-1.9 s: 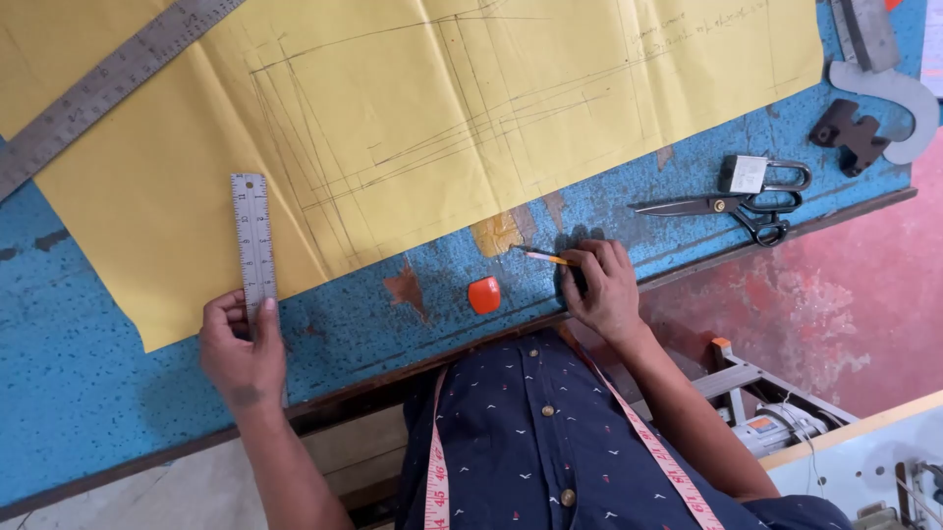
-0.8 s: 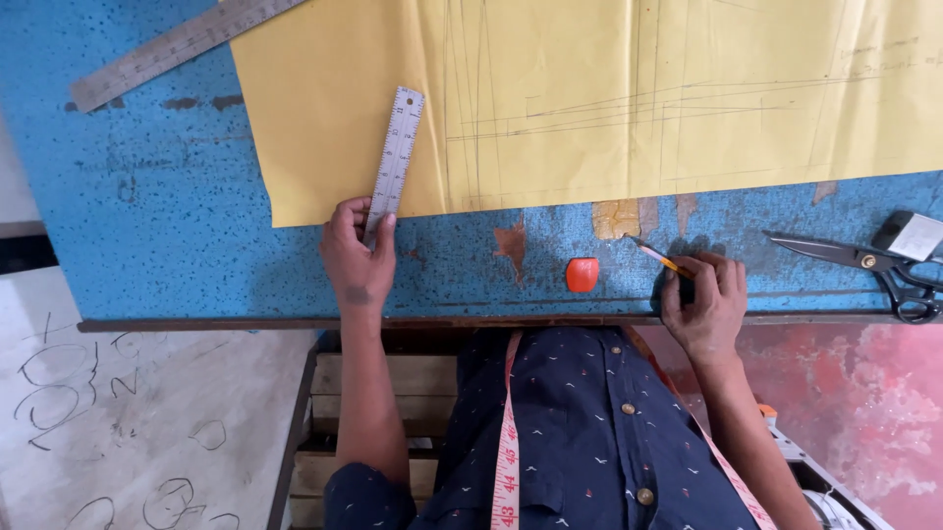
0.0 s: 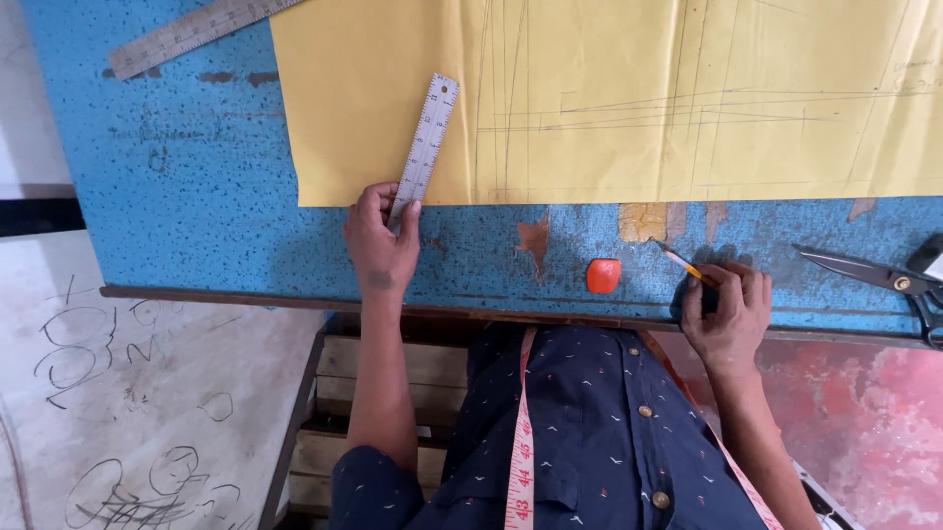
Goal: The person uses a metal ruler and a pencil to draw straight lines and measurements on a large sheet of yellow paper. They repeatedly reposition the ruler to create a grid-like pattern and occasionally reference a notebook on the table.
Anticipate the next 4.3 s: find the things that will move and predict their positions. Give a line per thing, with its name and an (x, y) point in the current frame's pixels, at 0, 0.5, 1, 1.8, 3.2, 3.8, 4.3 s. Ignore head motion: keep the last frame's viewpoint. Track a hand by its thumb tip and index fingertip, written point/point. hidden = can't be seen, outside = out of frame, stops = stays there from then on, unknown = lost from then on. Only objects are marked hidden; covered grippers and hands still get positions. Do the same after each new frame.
short silver metal ruler: (413, 184) (413, 184) (447, 210) (388, 87) outside outside outside
orange pencil: (685, 264) (685, 264) (689, 267) (689, 260) (611, 128) (562, 10) (571, 30)
left hand: (416, 202)/(400, 192) (416, 202)/(400, 191) (437, 221)/(438, 213) (391, 89)/(385, 71) outside outside outside
right hand: (696, 278)/(703, 270) (697, 277)/(702, 270) (701, 279)/(707, 269) (694, 275)/(705, 269) (613, 154)/(617, 122) (570, 31)/outside (573, 28)/(564, 5)

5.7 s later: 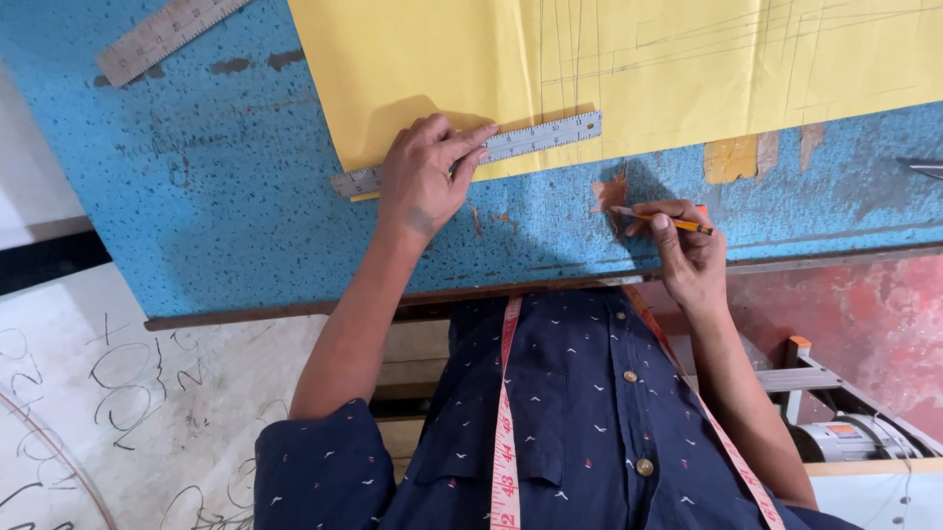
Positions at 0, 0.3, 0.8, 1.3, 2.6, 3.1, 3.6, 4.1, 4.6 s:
short silver metal ruler: (467, 155) (467, 155) (466, 155) (473, 154) (490, 151) (489, 151) (484, 203) (491, 230) (486, 198)
orange pencil: (663, 219) (658, 219) (653, 216) (649, 217) (665, 169) (699, 185) (704, 193) (801, 162) (779, 104)
left hand: (479, 152)/(491, 133) (480, 156)/(489, 134) (479, 154)/(490, 131) (485, 153)/(494, 133) (502, 150)/(516, 130) (505, 155)/(515, 127) (497, 203)/(509, 191) (474, 139)/(471, 121) (525, 189)/(526, 182)
right hand: (659, 214)/(636, 209) (654, 211)/(633, 205) (654, 211)/(629, 200) (648, 212)/(626, 202) (662, 170)/(648, 149) (689, 167)/(668, 171) (704, 182)/(679, 171) (812, 149)/(769, 153) (778, 96)/(766, 98)

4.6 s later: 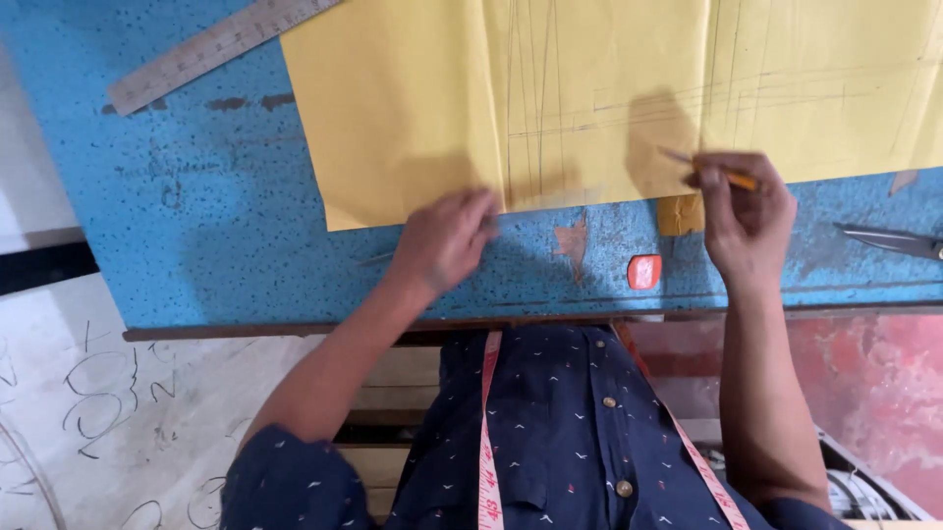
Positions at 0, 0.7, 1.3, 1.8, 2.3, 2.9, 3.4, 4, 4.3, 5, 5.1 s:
short silver metal ruler: (449, 236) (548, 105) (567, 123) (568, 121) (522, 114) (548, 119) (543, 111) (522, 111) (516, 111) (514, 124) (515, 124)
orange pencil: (712, 169) (625, 21) (613, 67) (604, 97) (655, 283) (618, 212) (593, 39) (634, 118) (623, 126) (607, 142) (612, 162)
left hand: (489, 229)/(489, 223) (552, 142)/(552, 46) (578, 143)/(556, 61) (578, 144)/(559, 56) (537, 146)/(516, 47) (561, 150)/(539, 55) (556, 148)/(539, 52) (532, 152)/(520, 52) (524, 153)/(513, 52) (527, 150)/(508, 59) (527, 151)/(508, 61)
right hand: (710, 163)/(702, 164) (615, 10)/(602, 7) unknown

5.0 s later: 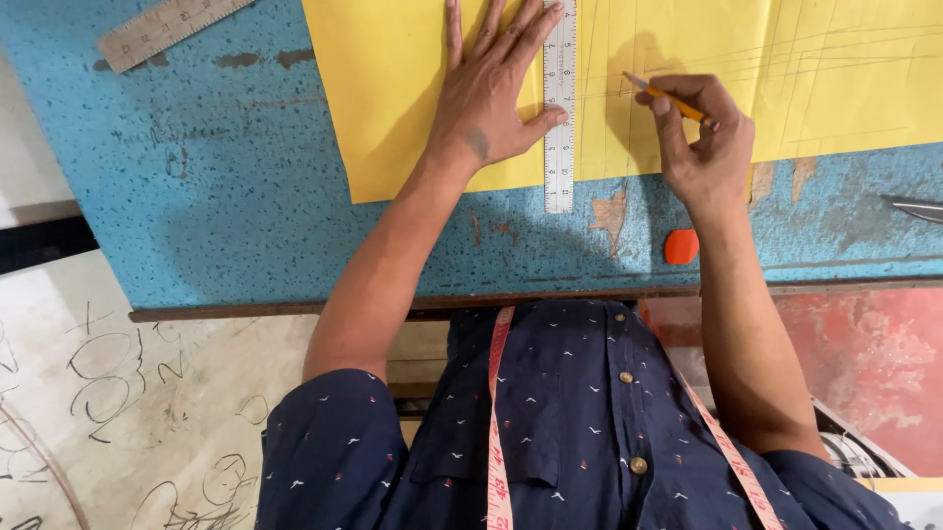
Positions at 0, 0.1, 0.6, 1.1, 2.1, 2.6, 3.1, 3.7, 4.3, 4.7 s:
orange pencil: (667, 99) (671, 122) (659, 173) (649, 29) outside outside outside (624, 200) stops
left hand: (566, 110)/(555, 4) (567, 111)/(554, 6) (566, 110)/(557, 1) (567, 111)/(559, 0) (567, 112)/(559, 1) (569, 111)/(561, 3) (568, 111)/(558, 5) (569, 110)/(546, 22) stops
right hand: (657, 92)/(654, 86) (658, 117)/(654, 111) (656, 173)/(647, 159) (640, 28)/(636, 14) outside outside outside (622, 202)/(611, 184) (621, 192)/(612, 181) (621, 190)/(611, 178)

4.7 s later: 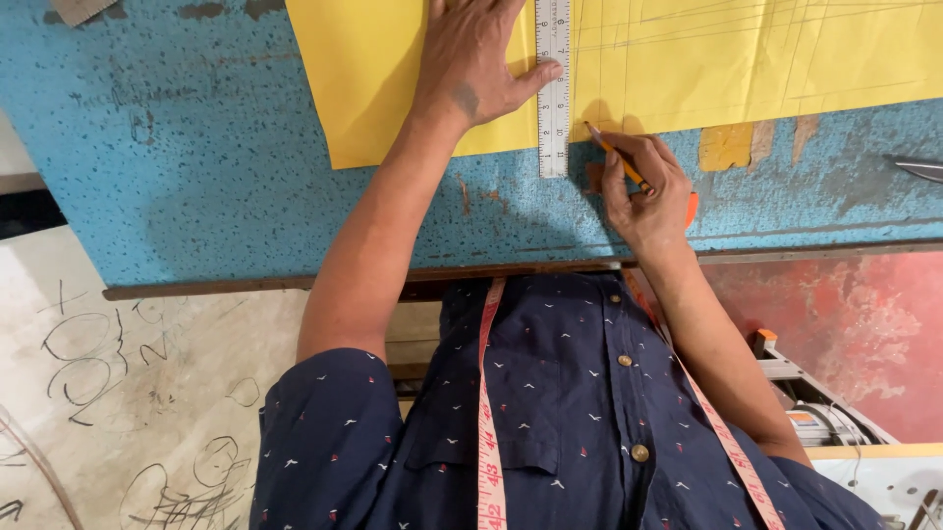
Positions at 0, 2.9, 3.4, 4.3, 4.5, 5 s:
short silver metal ruler: (553, 47) (548, 48) (539, 36) (539, 22) stops
orange pencil: (617, 158) (631, 184) (664, 135) (675, 109) (663, 99) outside
right hand: (614, 153)/(604, 140) (630, 172)/(616, 172) (646, 135)/(664, 129) (667, 92)/(639, 147) (652, 92)/(637, 91) outside

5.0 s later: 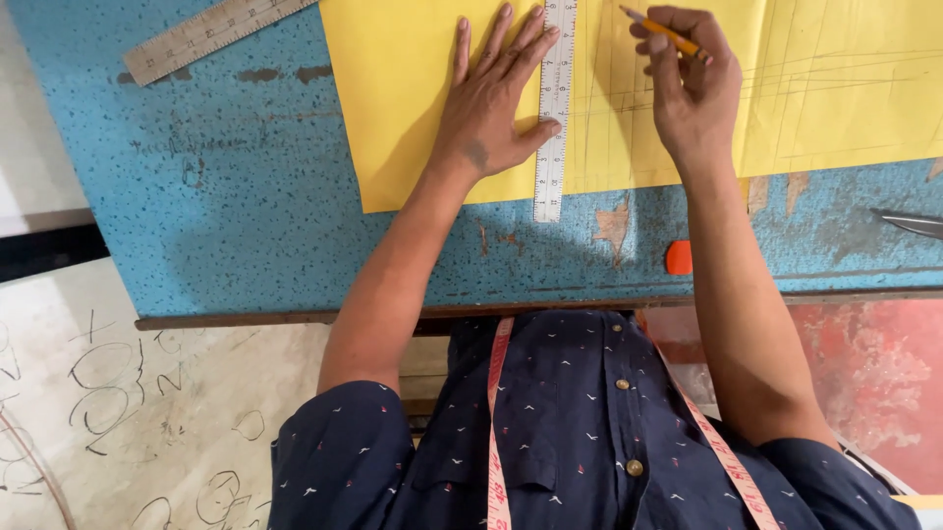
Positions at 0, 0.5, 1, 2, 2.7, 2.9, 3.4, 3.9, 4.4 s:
short silver metal ruler: (556, 88) (553, 102) (502, 103) (501, 165) stops
orange pencil: (665, 32) (675, 82) (724, 180) (676, 202) (636, 211) (638, 208) (633, 208) (638, 216) (617, 210)
left hand: (560, 121)/(556, 28) (558, 125)/(549, 34) (506, 121)/(482, 98) (492, 166)/(511, 150) stops
right hand: (659, 32)/(650, 21) (661, 78)/(658, 70) (721, 176)/(710, 167) (669, 205)/(662, 191) (633, 217)/(627, 195) (632, 214)/(627, 192) (629, 208)/(618, 190) (632, 213)/(615, 199) (611, 210)/(602, 192)

